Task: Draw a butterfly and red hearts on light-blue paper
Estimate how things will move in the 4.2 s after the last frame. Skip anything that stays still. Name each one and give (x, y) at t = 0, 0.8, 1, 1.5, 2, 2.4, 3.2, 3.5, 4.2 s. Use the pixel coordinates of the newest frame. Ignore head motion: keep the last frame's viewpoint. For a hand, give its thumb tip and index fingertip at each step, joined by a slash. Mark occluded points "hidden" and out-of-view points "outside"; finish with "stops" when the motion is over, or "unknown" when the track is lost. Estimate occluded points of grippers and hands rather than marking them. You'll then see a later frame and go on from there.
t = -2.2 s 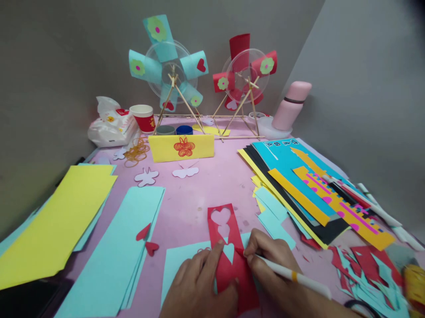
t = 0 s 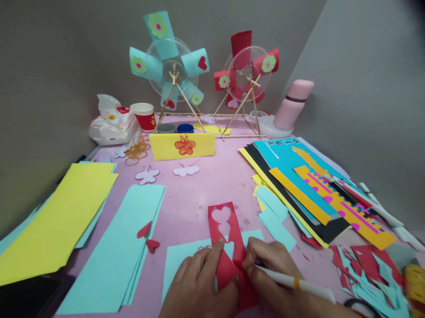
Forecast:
white marker with red tip: (288, 280) (289, 281) (289, 281) (280, 272) (277, 272) (277, 272) (280, 272) (282, 272) (277, 278)
right hand: (253, 272)/(256, 280) (253, 270)/(255, 280) (253, 269)/(257, 278) (249, 256)/(249, 262) (248, 256)/(246, 262) (249, 252)/(247, 260) (252, 255)/(252, 261) (252, 256)/(252, 264) (246, 259)/(246, 267)

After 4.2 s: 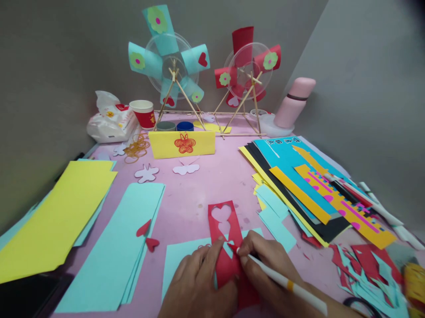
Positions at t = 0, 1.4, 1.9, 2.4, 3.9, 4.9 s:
white marker with red tip: (277, 277) (270, 277) (271, 279) (274, 281) (286, 282) (279, 249)
right hand: (246, 258)/(246, 266) (243, 258)/(239, 269) (243, 262)/(241, 271) (246, 265)/(244, 274) (251, 273)/(258, 281) (253, 227)/(247, 229)

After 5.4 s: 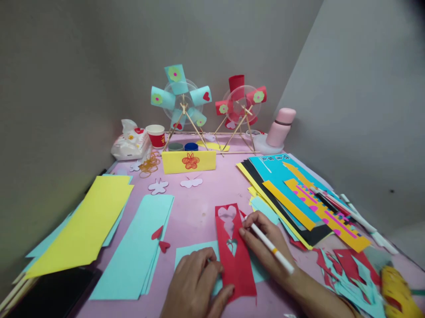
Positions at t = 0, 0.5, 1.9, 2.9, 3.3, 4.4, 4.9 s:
white marker with red tip: (266, 241) (293, 227) (236, 252) (233, 275) (236, 275) (232, 272) (233, 273)
red paper heart stencil: (234, 253) (245, 239) (209, 264) stops
light-blue paper with drawn hearts: (216, 261) (190, 276) stops
left hand: (220, 282)/(222, 275) (184, 247)/(183, 244) (202, 277)/(204, 251) (203, 276)/(206, 251) (205, 280)/(204, 251) unknown
right hand: (241, 229)/(248, 230) (252, 214)/(264, 214) (217, 238)/(218, 241) (215, 297)/(217, 265) (215, 304)/(218, 269) (228, 268)/(221, 266) (227, 271)/(221, 267)

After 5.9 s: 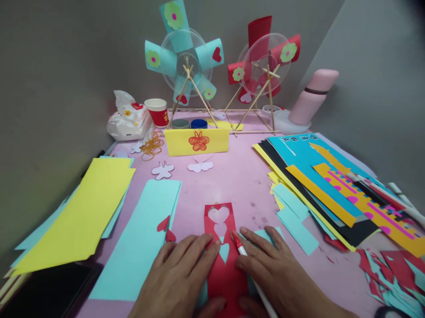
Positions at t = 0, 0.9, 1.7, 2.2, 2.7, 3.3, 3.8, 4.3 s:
white marker with red tip: (254, 278) (256, 283) (268, 279) (290, 283) (284, 281) (277, 280) stops
left hand: (213, 293)/(221, 248) (211, 282)/(224, 246) (212, 279)/(220, 240) (212, 279)/(226, 246) (213, 280)/(229, 247) (212, 281)/(228, 243) stops
right hand: (241, 284)/(237, 268) (244, 265)/(242, 278) (246, 252)/(234, 248) (248, 252)/(246, 263) (246, 255)/(246, 270) (242, 256)/(242, 269) (240, 257)/(241, 270) (242, 253)/(243, 266)

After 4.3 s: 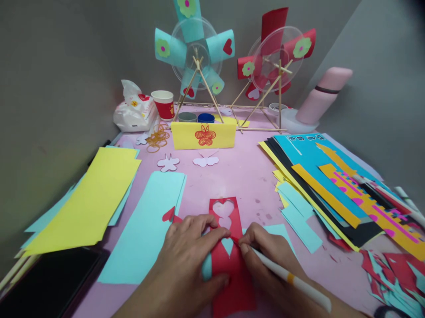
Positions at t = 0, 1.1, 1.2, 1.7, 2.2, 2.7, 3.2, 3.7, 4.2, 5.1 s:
white marker with red tip: (281, 272) (287, 277) (288, 279) (288, 286) (290, 290) (281, 285) (276, 284) (273, 282) (274, 285) (282, 289)
right hand: (246, 246)/(247, 259) (248, 249)/(252, 265) (249, 250)/(253, 266) (250, 257)/(254, 276) (251, 262)/(252, 280) (244, 252)/(241, 264) (241, 250)/(239, 262) (239, 251)/(235, 260) (239, 254)/(234, 265) (245, 259)/(243, 273)

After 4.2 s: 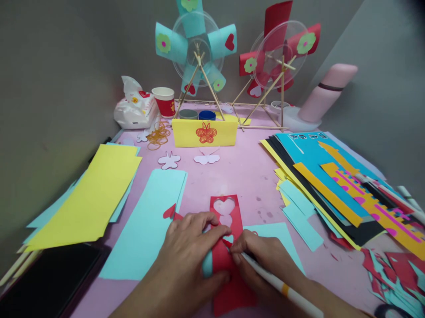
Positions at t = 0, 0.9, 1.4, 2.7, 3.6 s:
white marker with red tip: (274, 282) (283, 287) (290, 290) (292, 254) (366, 198)
red paper heart stencil: (230, 254) (231, 254) (231, 254) (230, 251) (327, 212)
light-blue paper with drawn hearts: (208, 263) (208, 263) (208, 263) (208, 263) (245, 273)
left hand: (212, 265)/(233, 234) (212, 265)/(232, 235) (213, 265)/(231, 235) (218, 261)/(220, 225) (204, 245)/(209, 228)
right hand: (240, 251)/(235, 262) (245, 257)/(244, 271) (250, 262)/(252, 277) (256, 225)/(253, 230) (335, 189)/(345, 190)

